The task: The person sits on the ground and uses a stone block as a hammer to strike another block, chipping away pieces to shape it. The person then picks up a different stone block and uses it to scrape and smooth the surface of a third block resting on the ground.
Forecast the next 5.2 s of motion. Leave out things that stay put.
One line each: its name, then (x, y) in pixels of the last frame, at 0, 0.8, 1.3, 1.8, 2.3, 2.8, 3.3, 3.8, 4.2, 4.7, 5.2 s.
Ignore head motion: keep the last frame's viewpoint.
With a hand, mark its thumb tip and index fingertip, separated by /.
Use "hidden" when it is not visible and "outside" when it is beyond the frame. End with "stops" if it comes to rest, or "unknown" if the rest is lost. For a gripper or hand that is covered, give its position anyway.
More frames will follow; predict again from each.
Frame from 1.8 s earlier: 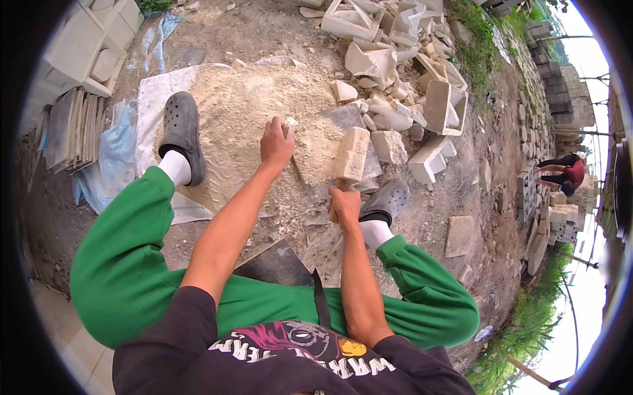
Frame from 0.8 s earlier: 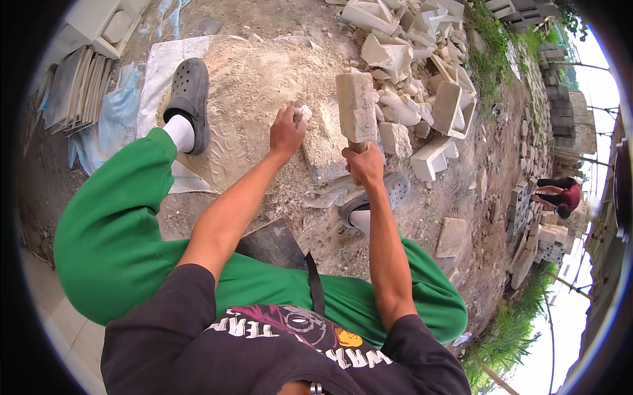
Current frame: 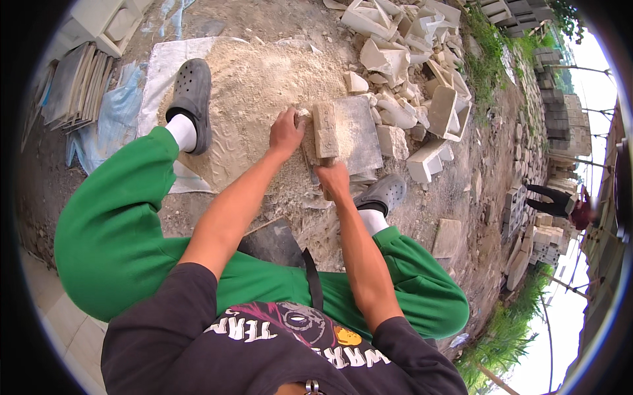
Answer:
block-headed wooden mallet: (325, 133) (357, 115) (349, 117) (356, 113) (358, 114) (348, 118) (340, 129) (359, 122) (336, 135) (332, 145) (334, 142)
small pale stone chunk: (302, 116) (304, 131) (300, 131) (300, 131) (301, 131) (303, 132) (305, 131) stops
right hand: (320, 167)/(323, 172) (331, 150)/(334, 158) (324, 148)/(327, 150) (327, 142)/(329, 142) (328, 143)/(333, 142) (323, 149)/(328, 150) (322, 155)/(326, 157) (332, 155)/(335, 159) (322, 170)/(324, 174) (316, 174)/(319, 177) (320, 176)/(323, 182)

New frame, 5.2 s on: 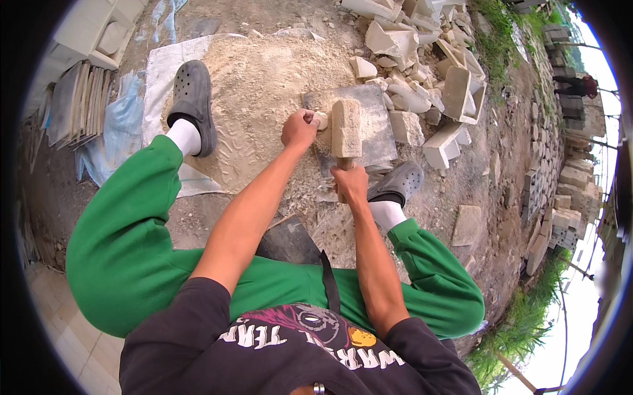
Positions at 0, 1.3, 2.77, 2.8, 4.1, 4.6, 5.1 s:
block-headed wooden mallet: (346, 132) (346, 119) (371, 103) (372, 102) (343, 125) (348, 121) (355, 129)
right hand: (334, 169)/(338, 174) (332, 153)/(333, 158) (345, 143)/(347, 151) (346, 141)/(348, 149) (333, 162)/(338, 166) (335, 162)/(340, 165) (340, 159)/(343, 162)

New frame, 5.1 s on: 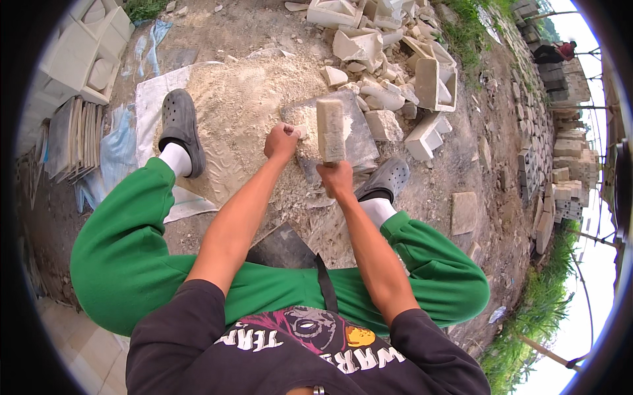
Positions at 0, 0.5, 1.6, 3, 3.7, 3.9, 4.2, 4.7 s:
block-headed wooden mallet: (331, 133) (322, 130) (322, 128) (320, 128) (325, 105) (315, 126) (327, 127) (327, 128)
right hand: (321, 164)/(325, 167) (318, 166)/(323, 170) (318, 165)/(322, 171) (315, 163)/(322, 167) (315, 144)/(320, 150) (310, 161)/(316, 164) (315, 163)/(320, 168) (316, 163)/(319, 165)

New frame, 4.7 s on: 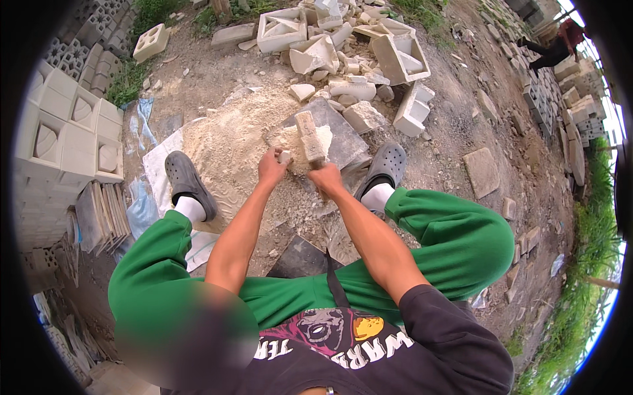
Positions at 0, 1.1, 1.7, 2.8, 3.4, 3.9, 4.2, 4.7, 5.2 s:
block-headed wooden mallet: (311, 139) (315, 138) (305, 114) (302, 145) (303, 133) (307, 122) (299, 148) (300, 152) (314, 130)
small pale stone chunk: (285, 157) (287, 157) (295, 156) (289, 161) (286, 161) (288, 161) (288, 160) (289, 158) (292, 146)
left hand: (289, 160)/(282, 152) (292, 162)/(286, 161) (291, 157)/(290, 160) (288, 161)/(285, 161) (288, 161)/(285, 161) (288, 161)/(285, 162) (289, 159)/(284, 160) (290, 158)/(287, 158) (293, 147)/(290, 144)
right hand: (311, 174)/(316, 175) (315, 172)/(320, 175) (308, 154)/(314, 158) (303, 176)/(312, 174) (303, 166)/(312, 164) (302, 160)/(309, 163) (304, 177)/(312, 176) (309, 177)/(317, 174) (317, 165)/(322, 165)

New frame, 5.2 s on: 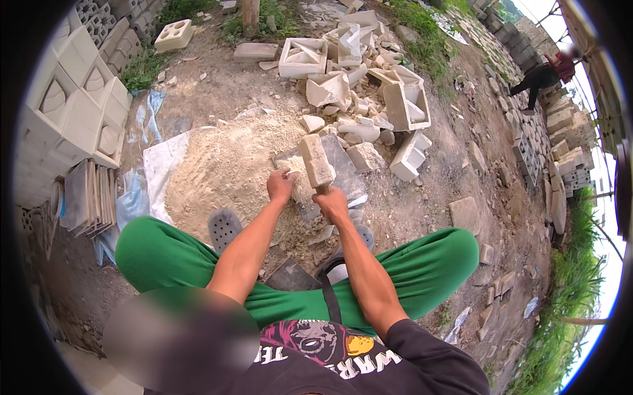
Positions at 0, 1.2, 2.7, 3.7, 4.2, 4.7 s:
block-headed wooden mallet: (318, 163) (315, 167) (321, 144) (321, 156) (318, 167) (330, 158)
left hand: (294, 175)/(290, 172) (294, 179)/(289, 176) (295, 180)/(293, 181) (294, 179)/(290, 182) (294, 188)/(286, 189) (303, 178)/(301, 173)
right hand: (315, 196)/(320, 197) (312, 199)/(317, 200) (311, 174)/(316, 172) (314, 192)/(319, 193) (314, 200)/(318, 206) (320, 191)/(322, 199)

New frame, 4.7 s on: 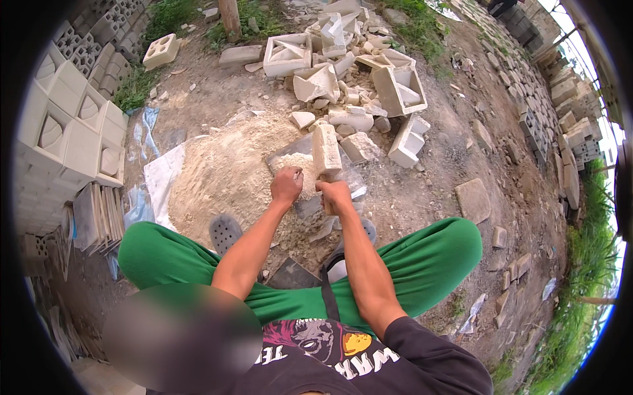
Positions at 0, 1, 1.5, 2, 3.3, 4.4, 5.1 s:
block-headed wooden mallet: (326, 152) (318, 160) (310, 167) (311, 139) (319, 148) (322, 156) (314, 162)
left hand: (301, 175)/(299, 170) (292, 184)/(291, 180) (293, 182)/(289, 184) (297, 174)/(293, 175) (295, 176)/(293, 177) (297, 182)/(294, 174) (294, 178)/(289, 176)
right hand: (318, 186)/(322, 194) (312, 195)/(318, 195) (307, 199)/(315, 198) (310, 178)/(316, 179) (306, 182)/(316, 185) (315, 191)/(320, 196) (312, 198)/(319, 199)

